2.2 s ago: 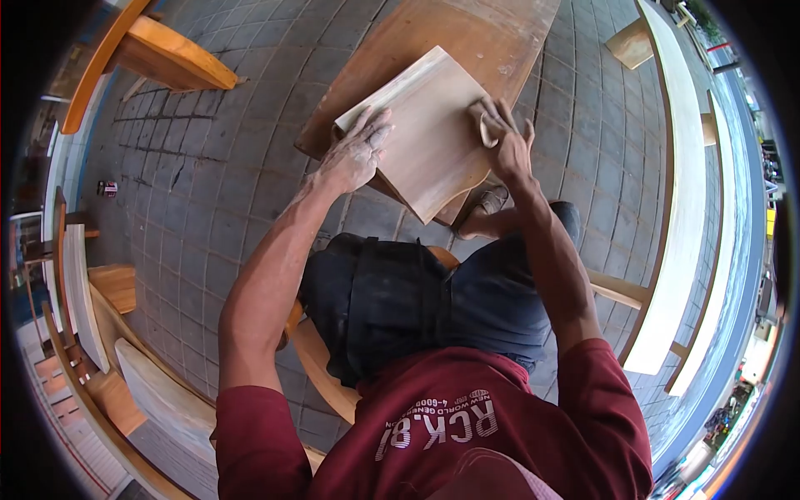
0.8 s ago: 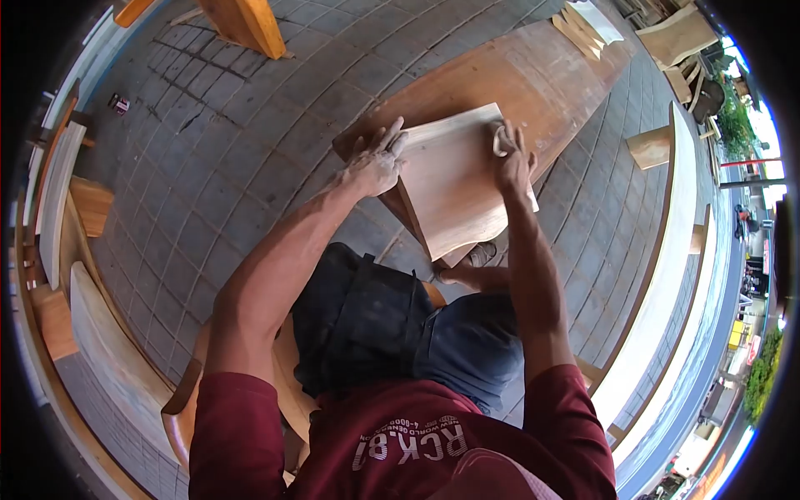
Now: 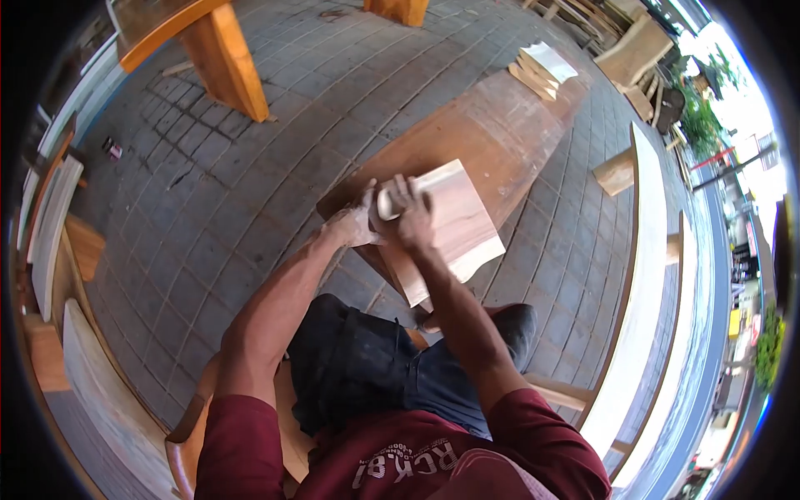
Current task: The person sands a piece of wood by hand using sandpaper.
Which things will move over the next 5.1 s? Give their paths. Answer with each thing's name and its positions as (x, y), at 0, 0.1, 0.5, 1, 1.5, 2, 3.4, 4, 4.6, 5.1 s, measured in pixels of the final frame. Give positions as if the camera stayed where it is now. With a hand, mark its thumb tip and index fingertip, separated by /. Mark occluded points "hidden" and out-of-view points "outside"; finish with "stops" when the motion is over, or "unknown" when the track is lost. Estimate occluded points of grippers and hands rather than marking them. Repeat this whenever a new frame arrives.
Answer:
pale wooden slab: (442, 229) (445, 230) (432, 228) (436, 227) (433, 228) (441, 228) (473, 198) (454, 194) (457, 200) (470, 195)
folded sandpaper: (389, 203) (383, 214) (485, 225) (433, 279) (509, 270) (509, 269) (416, 235) (451, 221) (520, 180) (416, 218)
left hand: (385, 245)/(368, 178) (385, 246)/(368, 177) (381, 247)/(373, 184) (381, 244)/(368, 188) (384, 241)/(371, 190) (408, 305)/(434, 287) (418, 231)/(411, 193) (418, 219)/(413, 181) stops
right hand: (399, 208)/(394, 180) (382, 223)/(381, 192) (483, 235)/(487, 207) (435, 290)/(431, 261) (501, 266)/(496, 260) (510, 263)/(503, 251) (425, 228)/(423, 186) (472, 213)/(479, 174) (519, 198)/(533, 164) (437, 219)/(434, 171)

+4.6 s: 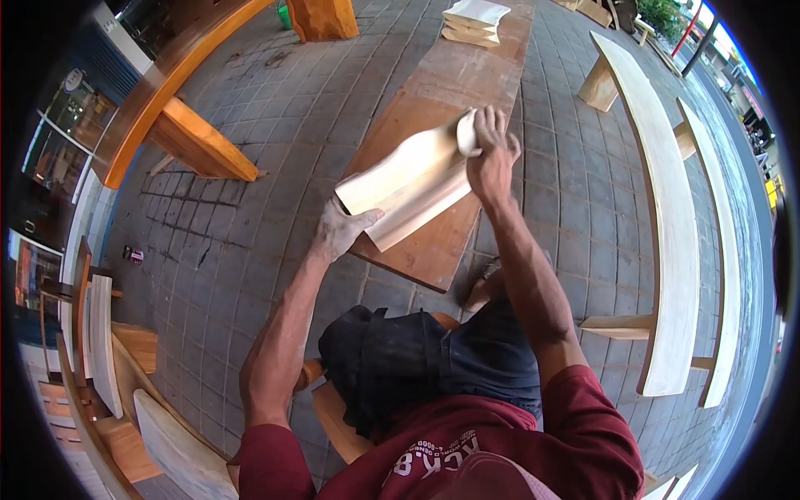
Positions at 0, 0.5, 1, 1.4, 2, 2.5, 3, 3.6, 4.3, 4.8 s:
folded sandpaper: (469, 134) (377, 210) (351, 214) (449, 153) (476, 128) (440, 164) (458, 150) (379, 233) (402, 215) (431, 180)
right hand: (476, 150)/(472, 113) (401, 204)/(371, 165) (378, 219)/(337, 184) (457, 154)/(432, 120) (468, 141)/(447, 123) (455, 162)/(431, 126) (463, 155)/(458, 114) (392, 216)/(368, 185) (403, 213)/(382, 182) (432, 181)/(415, 149)

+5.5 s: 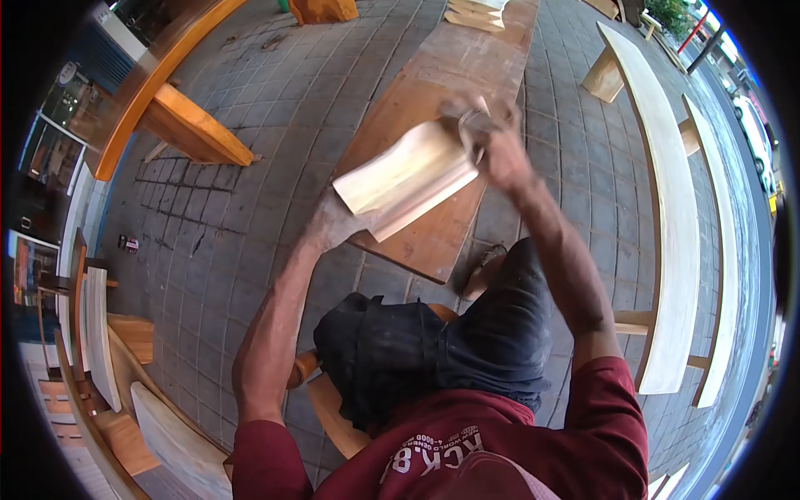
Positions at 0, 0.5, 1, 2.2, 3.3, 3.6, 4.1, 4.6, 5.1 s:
pale wooden slab: (412, 175) (405, 171) (406, 164) (431, 228) (430, 227) (432, 227) (425, 216) (439, 209) (432, 205)
folded sandpaper: (470, 134) (424, 165) (482, 141) (438, 192) (466, 173) (457, 180) (476, 190) (379, 206) (386, 206)
left hand: (380, 214)/(371, 180) (380, 211)/(370, 176) (377, 214)/(369, 184) (401, 243)/(381, 237) (396, 240)/(378, 226) (396, 238)/(383, 228) (391, 231)/(384, 224) (371, 216)/(357, 210) (372, 219)/(358, 206)
right hand: (462, 136)/(446, 110) (424, 165)/(411, 123) (472, 145)/(474, 125) (443, 206)/(444, 180) (464, 188)/(457, 160) (460, 194)/(463, 167) (472, 205)/(482, 180) (391, 219)/(379, 195) (391, 222)/(388, 196)

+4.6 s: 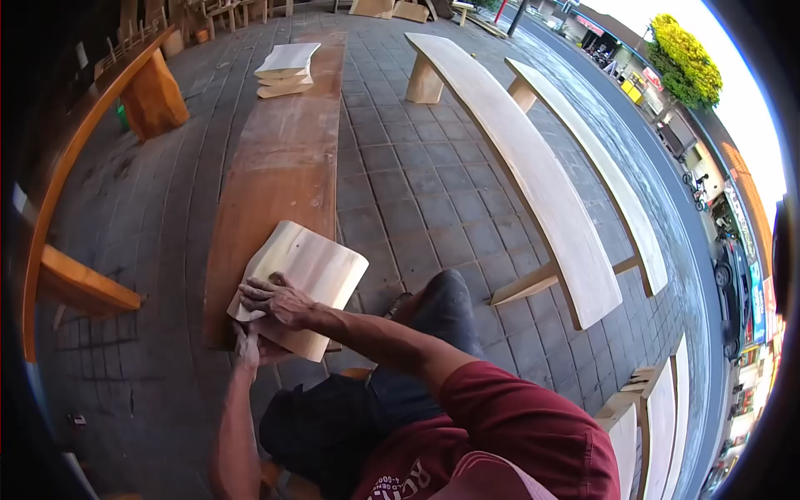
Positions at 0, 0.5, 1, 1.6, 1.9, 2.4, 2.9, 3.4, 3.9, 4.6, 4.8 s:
folded sandpaper: (250, 307) (256, 305) (264, 261) (303, 229) (305, 238) (292, 264) (248, 303) (327, 240) (257, 309) (281, 285) (304, 255)
left hand: (249, 319)/(238, 317) (252, 320)/(238, 313) (260, 324)/(242, 310) (280, 336)/(234, 317) (278, 335)/(234, 311) (279, 336)/(236, 307) (285, 344)/(245, 316) (303, 358)/(250, 329) (300, 348)/(276, 325) (297, 341)/(270, 324) (297, 342)/(260, 328)
right hand: (264, 314)/(246, 298) (266, 318)/(254, 295) (267, 285)/(258, 271) (300, 241)/(300, 219) (312, 253)/(309, 226) (292, 283)/(286, 267) (257, 321)/(245, 308) (319, 242)/(321, 224) (266, 316)/(250, 301) (285, 301)/(272, 281) (296, 266)/(294, 242)

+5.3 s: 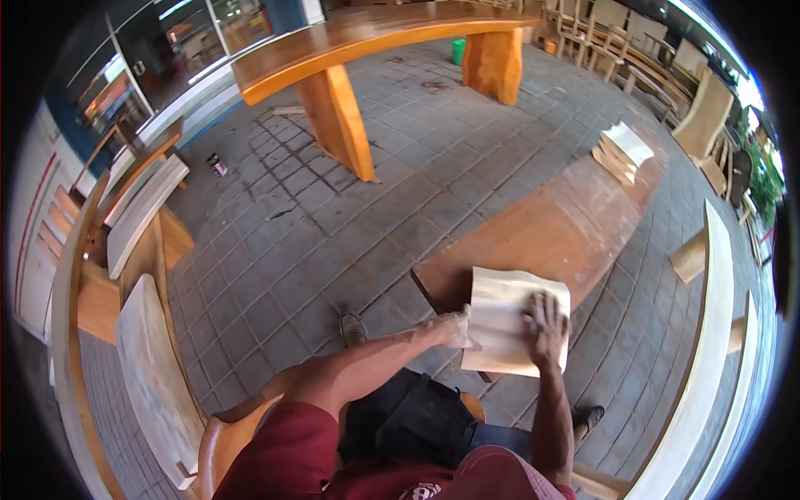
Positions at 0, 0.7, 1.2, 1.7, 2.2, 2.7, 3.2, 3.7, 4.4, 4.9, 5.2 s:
folded sandpaper: (534, 312) (551, 321) (490, 319) (486, 315) (506, 320) (540, 337) (533, 349) (537, 344) (548, 341) (549, 357) (482, 352)
left hand: (478, 351)/(461, 308) (480, 352)/(462, 307) (478, 348)/(463, 304) (471, 345)/(461, 306) (463, 342)/(469, 323) (467, 338)/(470, 319) (472, 333)/(469, 318) (481, 315)/(481, 293) stops
right hand: (526, 319)/(535, 298) (543, 319)/(557, 303) (488, 323)/(497, 298) (491, 315)/(502, 294) (505, 322)/(517, 303) (533, 334)/(546, 317) (527, 347)/(538, 331) (532, 338)/(542, 322) (544, 334)/(557, 321) (545, 350)/(555, 333) (488, 353)/(498, 333)

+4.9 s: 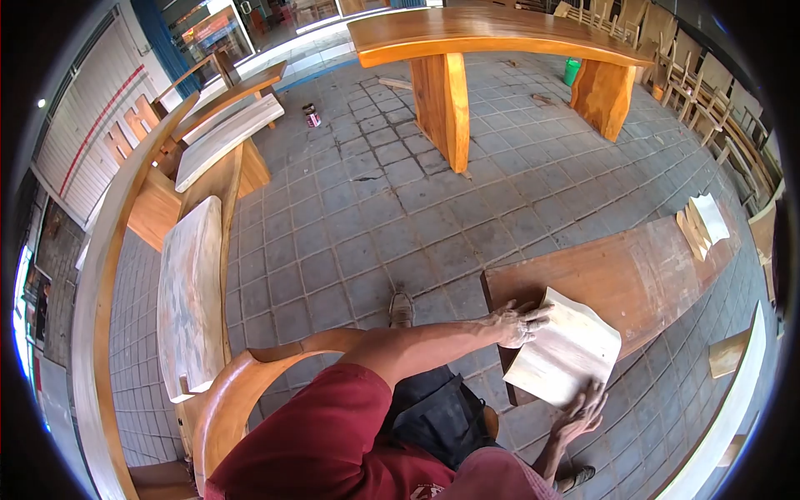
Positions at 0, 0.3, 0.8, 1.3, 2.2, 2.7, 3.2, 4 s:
folded sandpaper: (579, 400) (523, 374) (538, 373) (543, 377) (575, 397) (571, 382) (577, 371) (584, 342)
right hand: (579, 392)/(592, 380) (528, 377)/(544, 360) (544, 373)/(558, 360) (545, 373)/(561, 361) (574, 392)/(587, 379) (571, 386)/(582, 368) (573, 371)/(588, 356) (577, 348)/(591, 335)

